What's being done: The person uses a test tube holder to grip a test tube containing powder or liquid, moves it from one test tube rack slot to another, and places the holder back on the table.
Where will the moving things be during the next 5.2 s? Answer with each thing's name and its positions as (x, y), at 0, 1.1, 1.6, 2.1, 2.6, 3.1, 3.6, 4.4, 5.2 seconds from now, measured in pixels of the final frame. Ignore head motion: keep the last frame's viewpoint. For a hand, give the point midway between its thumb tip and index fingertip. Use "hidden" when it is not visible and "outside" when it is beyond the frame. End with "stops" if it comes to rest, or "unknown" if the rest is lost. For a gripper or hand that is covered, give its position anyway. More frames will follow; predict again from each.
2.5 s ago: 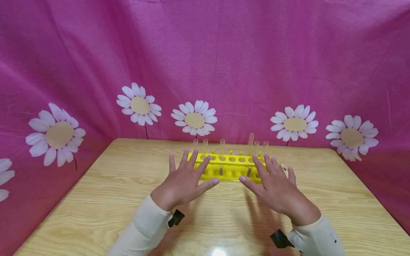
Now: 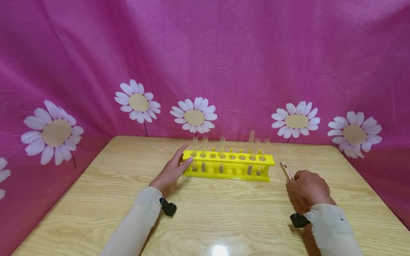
wooden test tube holder: (288, 173) (288, 173) (288, 174) (288, 168) (298, 142) (278, 132) (257, 134) (238, 141) (232, 145)
right hand: (290, 181) (291, 182) (293, 181) (296, 174) (304, 149) (284, 137) (263, 140) (248, 148) (241, 152)

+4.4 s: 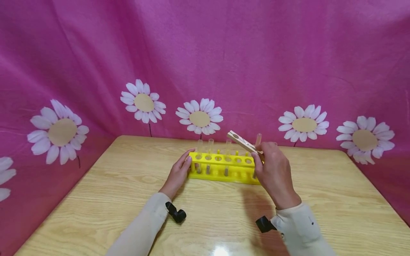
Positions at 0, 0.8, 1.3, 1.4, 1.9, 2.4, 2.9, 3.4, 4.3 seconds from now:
wooden test tube holder: (245, 144) (238, 148) (238, 155) (237, 155) (237, 159) (238, 159) (239, 154) (250, 143) (254, 150)
glass test tube with dark powder: (227, 158) (227, 158) (227, 158) (227, 158) (228, 158) (229, 158) (230, 151) (240, 140) (245, 145)
right hand: (255, 152) (248, 156) (247, 161) (248, 162) (247, 165) (247, 164) (250, 160) (260, 153) (263, 157)

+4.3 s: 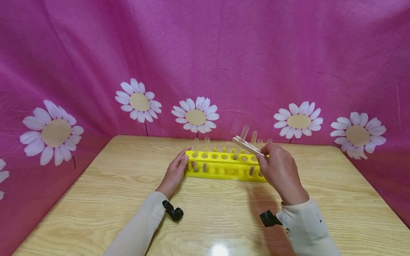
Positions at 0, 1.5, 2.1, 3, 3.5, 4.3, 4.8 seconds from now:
wooden test tube holder: (249, 147) (242, 157) (243, 151) (256, 137) (286, 136) (290, 161) (288, 172)
glass test tube with dark powder: (241, 143) (234, 156) stops
right hand: (259, 154) (253, 162) (254, 158) (264, 145) (292, 144) (297, 167) (294, 176)

